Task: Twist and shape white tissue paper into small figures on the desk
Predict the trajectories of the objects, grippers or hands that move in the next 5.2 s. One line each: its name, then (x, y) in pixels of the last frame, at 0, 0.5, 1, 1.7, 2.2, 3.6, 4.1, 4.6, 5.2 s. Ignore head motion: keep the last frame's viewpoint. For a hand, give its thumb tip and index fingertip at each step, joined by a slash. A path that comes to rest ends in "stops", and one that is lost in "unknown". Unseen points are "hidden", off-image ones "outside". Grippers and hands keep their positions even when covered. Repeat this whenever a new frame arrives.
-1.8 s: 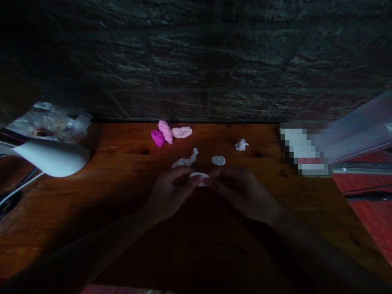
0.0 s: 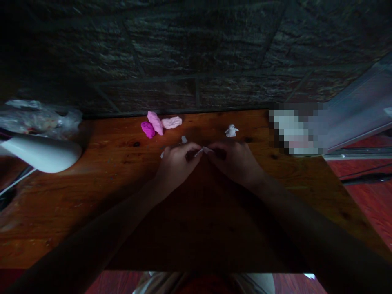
flat white oval piece: (199, 152) (198, 151) (197, 151) (198, 151) (200, 154) (205, 141) (205, 143) (207, 144) (209, 148)
left hand: (200, 151)/(202, 152) (200, 151)/(202, 153) (199, 151)/(202, 147) (200, 152)/(203, 147) (196, 140)/(201, 141) (206, 147)/(206, 138) (201, 144)/(203, 141) (205, 148)/(204, 144) (207, 151)/(204, 145)
right hand: (209, 151)/(205, 153) (207, 152)/(204, 154) (207, 152)/(202, 152) (208, 153)/(202, 151) (208, 152)/(204, 153) (206, 144)/(207, 142) (206, 147)/(204, 143) stops

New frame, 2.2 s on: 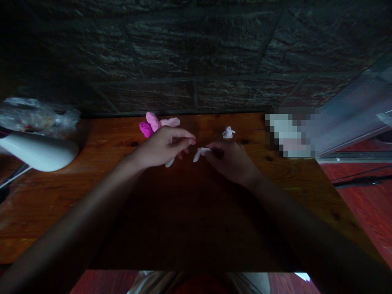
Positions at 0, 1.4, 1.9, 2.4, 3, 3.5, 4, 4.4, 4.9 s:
flat white oval piece: (197, 156) (203, 143) (202, 145) (204, 147) (206, 150) (203, 148) (201, 147) (196, 141) (196, 145)
left hand: (193, 142)/(198, 143) (203, 149)/(204, 141) (198, 146)/(200, 143) (202, 150)/(201, 146) (204, 153)/(201, 147) (203, 151)/(200, 147) (200, 149)/(203, 147) (199, 145)/(198, 137) (199, 145)/(202, 140)
right hand: (205, 153)/(202, 155) (203, 147)/(204, 145) (203, 149)/(202, 145) (203, 150)/(202, 147) (205, 153)/(202, 147) (204, 152)/(200, 144) (204, 150)/(202, 140) (203, 150)/(199, 144) (205, 149)/(198, 144)

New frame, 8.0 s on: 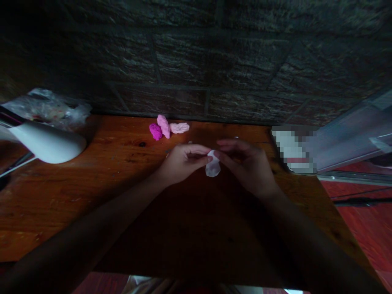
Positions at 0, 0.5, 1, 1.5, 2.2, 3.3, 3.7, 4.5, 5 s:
flat white oval piece: (213, 165) (209, 151) (209, 152) (207, 152) (206, 149) (210, 151) (209, 153) (211, 157) (210, 153)
left hand: (214, 161)/(217, 157) (210, 152)/(209, 141) (211, 152)/(210, 146) (211, 153)/(211, 150) (211, 151)/(206, 146) (212, 151)/(210, 147) (214, 152)/(211, 149) (218, 156)/(217, 151) (216, 155)/(215, 151)
right hand: (216, 154)/(215, 143) (210, 157)/(207, 154) (213, 154)/(211, 153) (213, 156)/(210, 155) (209, 160)/(208, 157) (215, 152)/(213, 152) (215, 152)/(210, 150) (216, 153)/(218, 145) (215, 154)/(213, 149)

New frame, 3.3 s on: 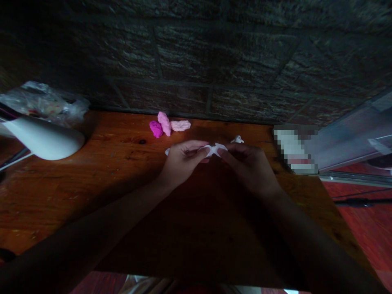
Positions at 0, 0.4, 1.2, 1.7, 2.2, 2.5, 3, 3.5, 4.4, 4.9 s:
flat white oval piece: (212, 150) (211, 152) (213, 157) (212, 153) (213, 157) (210, 159) stops
left hand: (214, 151)/(212, 147) (216, 151)/(213, 148) (221, 156)/(220, 151) (219, 154)/(217, 151) (218, 158)/(216, 151) (215, 154)/(213, 151) (216, 157)/(215, 154) (215, 157)/(213, 153) (213, 157)/(214, 154) (212, 154)/(212, 153)
right hand: (218, 152)/(215, 152) (217, 152)/(212, 149) (218, 153)/(220, 145) (218, 153)/(215, 149) (219, 155)/(216, 144) (215, 155)/(213, 150) (214, 156)/(209, 156) (215, 157)/(212, 153) stops

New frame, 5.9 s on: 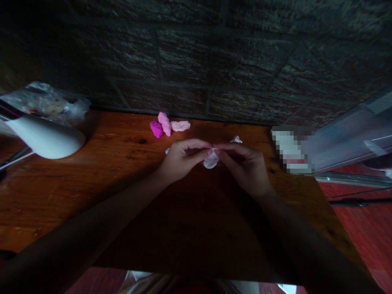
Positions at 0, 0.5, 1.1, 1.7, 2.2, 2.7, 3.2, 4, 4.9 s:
flat white oval piece: (211, 159) (212, 160) (212, 159) (210, 161) (207, 162) (208, 160) (211, 156) (218, 138) (233, 133)
left hand: (215, 154)/(212, 148) (215, 150)/(214, 152) (214, 152)/(214, 151) (215, 155)/(214, 153) (210, 151)/(212, 153) (210, 154)/(212, 152) (212, 155)/(211, 149) (216, 140)/(214, 145) (229, 139)/(230, 140)
right hand: (216, 153)/(211, 147) (215, 153)/(213, 148) (215, 153)/(212, 151) (214, 155)/(211, 152) (211, 158)/(210, 152) (212, 156)/(211, 152) (212, 156)/(209, 152) (222, 143)/(215, 140) (239, 134)/(233, 131)

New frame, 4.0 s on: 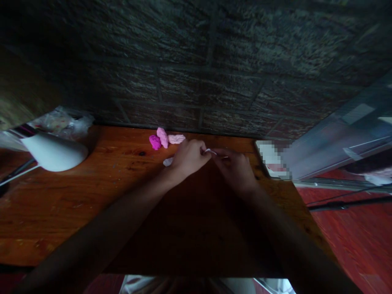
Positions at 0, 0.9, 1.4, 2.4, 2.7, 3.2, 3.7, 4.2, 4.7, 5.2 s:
flat white oval piece: (209, 151) (224, 146) stops
long crumpled white strip: (168, 162) (168, 162) (168, 162) (168, 162) (175, 160) (188, 158) (193, 169) (192, 173) (194, 160) (184, 158)
left hand: (208, 152)/(206, 157) (219, 151)/(220, 152) (219, 151)/(221, 151) (217, 149)/(219, 145) (208, 145)/(208, 144) (191, 163)/(192, 163) (201, 174)/(203, 169) (202, 176)/(202, 176) (197, 156)/(196, 161) (187, 156)/(189, 159)
right hand: (213, 155)/(207, 152) (229, 147)/(224, 144) (229, 147)/(223, 144) (228, 149)/(227, 145) (235, 146)/(232, 140) (207, 164)/(204, 158) (205, 168)/(201, 166) (203, 175)/(197, 176) (207, 166)/(201, 164) (202, 170)/(196, 170)

